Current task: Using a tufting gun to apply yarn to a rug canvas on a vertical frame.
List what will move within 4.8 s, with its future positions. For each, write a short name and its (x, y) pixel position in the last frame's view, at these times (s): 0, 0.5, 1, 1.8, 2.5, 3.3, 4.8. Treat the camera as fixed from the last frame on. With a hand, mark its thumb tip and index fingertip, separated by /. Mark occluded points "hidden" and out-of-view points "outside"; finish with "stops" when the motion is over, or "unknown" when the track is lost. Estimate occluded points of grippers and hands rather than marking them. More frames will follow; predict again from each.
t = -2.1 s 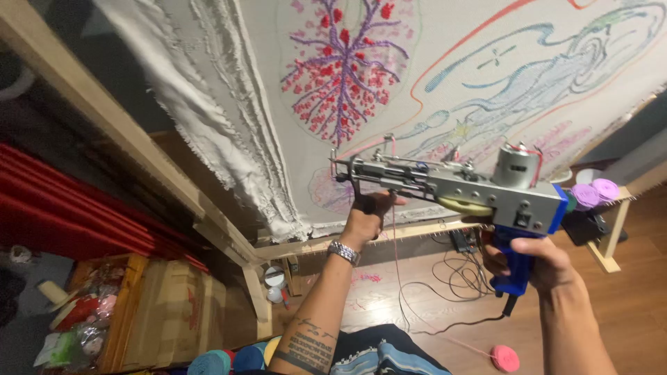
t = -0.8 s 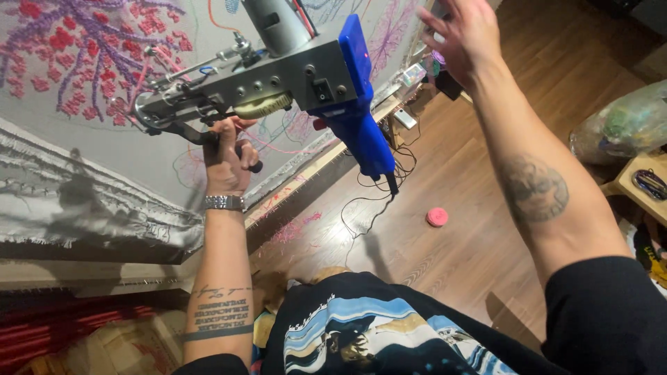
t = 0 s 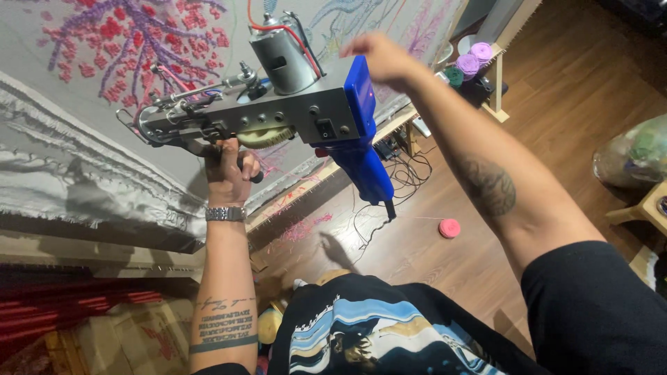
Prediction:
silver and blue tufting gun: (283, 115) (301, 84) (308, 62) (344, 72) (331, 73) (325, 81) (288, 82)
pink yarn strand: hidden hidden (278, 189) (280, 162) (284, 155) (275, 161) (275, 147)
left hand: (231, 141)/(230, 142) (242, 124)/(252, 122) (248, 120)/(255, 113) (274, 80)/(272, 76) (265, 85)/(263, 78) (264, 87)/(263, 84) (250, 71)/(250, 70)
right hand: (347, 77)/(340, 68) (395, 91)/(356, 85) (341, 94)/(331, 95) (338, 112)/(347, 116) (334, 118)/(332, 113) (330, 129)/(330, 113) (295, 126)/(305, 124)

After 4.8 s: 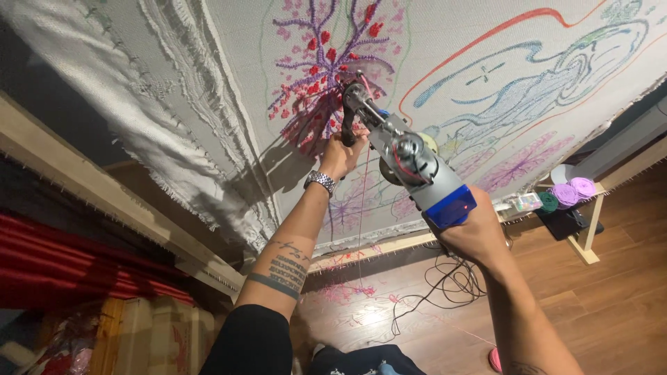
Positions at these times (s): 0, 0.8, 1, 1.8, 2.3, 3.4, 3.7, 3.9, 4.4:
silver and blue tufting gun: (412, 161) (413, 161) (414, 158) (472, 164) (487, 159) (509, 179) (485, 178) stops
pink yarn strand: (363, 203) (358, 200) (360, 200) (386, 210) (382, 211) (405, 214) (391, 217) (381, 218) (379, 221)
left hand: (371, 134)/(369, 133) (370, 129)/(364, 139) (369, 127)/(362, 135) (396, 153)/(402, 154) (402, 152)/(404, 153) (372, 164)/(389, 149) (409, 166)/(413, 161) (403, 162)/(408, 163) (403, 159)/(408, 166)
right hand: (425, 211)/(434, 213) (396, 218)/(411, 203) (401, 217)/(412, 201) (476, 225)/(470, 192) (491, 230)/(486, 201) (512, 253)/(514, 231) (493, 248)/(496, 220) (490, 245)/(487, 222) (486, 242)/(480, 222)

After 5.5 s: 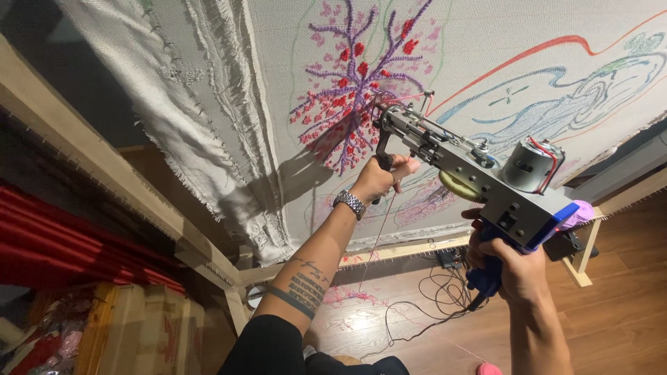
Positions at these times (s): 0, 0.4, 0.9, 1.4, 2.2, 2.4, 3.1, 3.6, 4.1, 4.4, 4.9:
silver and blue tufting gun: (482, 179) (453, 169) (447, 167) (475, 165) (519, 189) (501, 180) (484, 171) (452, 163) (465, 163) (501, 170) (535, 182)
pink yarn strand: (381, 227) (375, 215) (376, 209) (393, 204) (406, 226) (401, 228) (391, 226) (381, 214) (386, 210) (394, 219) (407, 230)
left hand: (413, 169)/(413, 167) (408, 149)/(399, 147) (403, 144)/(398, 147) (412, 146)/(411, 141) (432, 172)/(431, 173) (422, 175)/(424, 178) (420, 162)/(416, 159) (406, 146)/(399, 141) (413, 143)/(410, 139) (424, 156)/(427, 157) (439, 168)/(443, 169)
right hand: (483, 249)/(468, 214) (454, 228)/(459, 215) (447, 223)/(450, 211) (474, 225)/(475, 199) (528, 258)/(518, 214) (512, 253)/(495, 211) (486, 235)/(489, 230) (442, 217)/(453, 214) (460, 221)/(465, 212) (512, 241)/(498, 207) (545, 257)/(535, 221)

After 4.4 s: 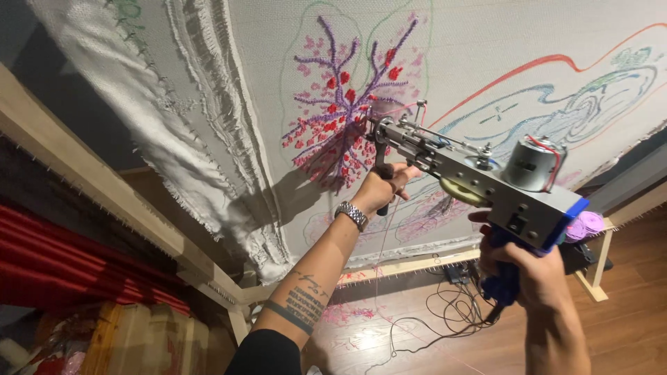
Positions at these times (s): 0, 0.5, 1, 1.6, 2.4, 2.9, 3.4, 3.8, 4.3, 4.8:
silver and blue tufting gun: (486, 185) (518, 196) (489, 192) (460, 183) (456, 180) (488, 185) (511, 196) (519, 201) (521, 206) (512, 209)
pink yarn strand: (387, 234) (400, 244) (391, 243) (387, 235) (387, 229) (393, 236) (403, 241) (402, 243) (408, 243) (408, 243)
left hand: (413, 173)/(417, 173) (427, 184)/(432, 184) (419, 191)/(420, 188) (410, 173)/(406, 169) (407, 166)/(409, 164) (415, 175)/(406, 165) (430, 179)/(429, 183) (360, 135)/(351, 127) (343, 129)/(341, 128) (339, 130)/(341, 134)
right hand: (497, 254)/(483, 221) (530, 269)/(519, 234) (506, 263)/(483, 226) (459, 238)/(464, 238) (457, 241)/(455, 219) (504, 256)/(481, 219) (518, 270)/(502, 236) (519, 275)/(504, 236) (519, 279)/(505, 243) (519, 283)/(503, 248)

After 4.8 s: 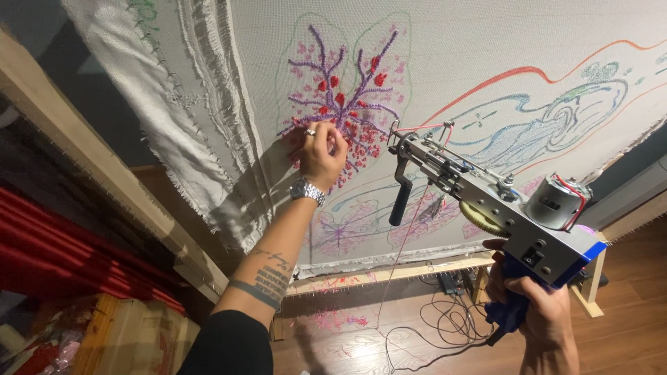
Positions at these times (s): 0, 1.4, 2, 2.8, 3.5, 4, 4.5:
silver and blue tufting gun: (504, 213) (477, 205) (460, 190) (437, 184) (502, 201) (513, 209) (495, 203)
pink yarn strand: (402, 244) (389, 245) (383, 240) (381, 237) (403, 241) (402, 244) (395, 243)
left hand: (338, 132)/(340, 136) (414, 188)/(416, 193) (411, 179)/(408, 179) (404, 161)/(402, 168) (425, 177)/(432, 186) (432, 186)/(436, 189) (425, 191)/(428, 190)
right hand: (510, 285)/(495, 250) (482, 271)/(465, 233) (458, 249)/(457, 227) (439, 231)/(450, 208) (502, 261)/(494, 234) (515, 272)/(513, 246) (495, 264)/(486, 241)

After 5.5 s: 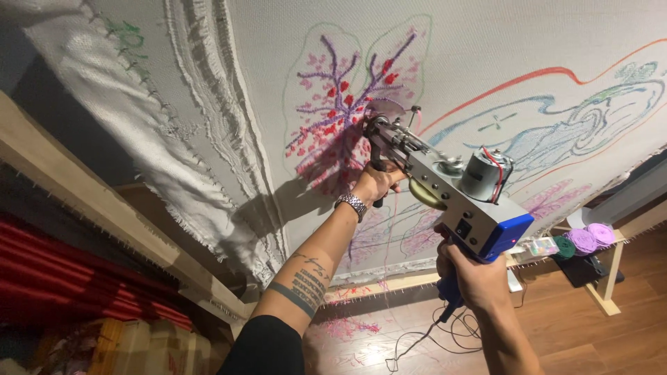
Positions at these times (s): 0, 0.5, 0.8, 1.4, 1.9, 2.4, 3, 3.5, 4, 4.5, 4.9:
silver and blue tufting gun: (448, 192) (466, 197) (508, 204) (518, 213) (508, 212) (494, 203) (451, 188) (440, 193) (445, 188) (477, 192) (529, 208)
pink yarn strand: (388, 242) (402, 242) (425, 248) (419, 253) (408, 252) (413, 248) (404, 236) (402, 231) (403, 230) (412, 235) (435, 247)
left hand: (406, 175)/(405, 173) (414, 176)/(412, 178) (432, 189)/(435, 191) (437, 198)/(433, 197) (429, 203)/(426, 203) (427, 193)/(423, 190) (413, 168)/(406, 172) (409, 163)/(394, 169) (406, 161)/(403, 162) (421, 170)/(424, 166) (448, 190)/(450, 186)
right hand: (446, 248)/(443, 236) (465, 251)/(464, 233) (512, 268)/(500, 242) (523, 281)/(506, 243) (509, 278)/(492, 246) (495, 265)/(481, 235) (449, 246)/(451, 241) (449, 246)/(447, 228) (445, 244)/(441, 220) (477, 249)/(479, 226) (537, 277)/(520, 236)

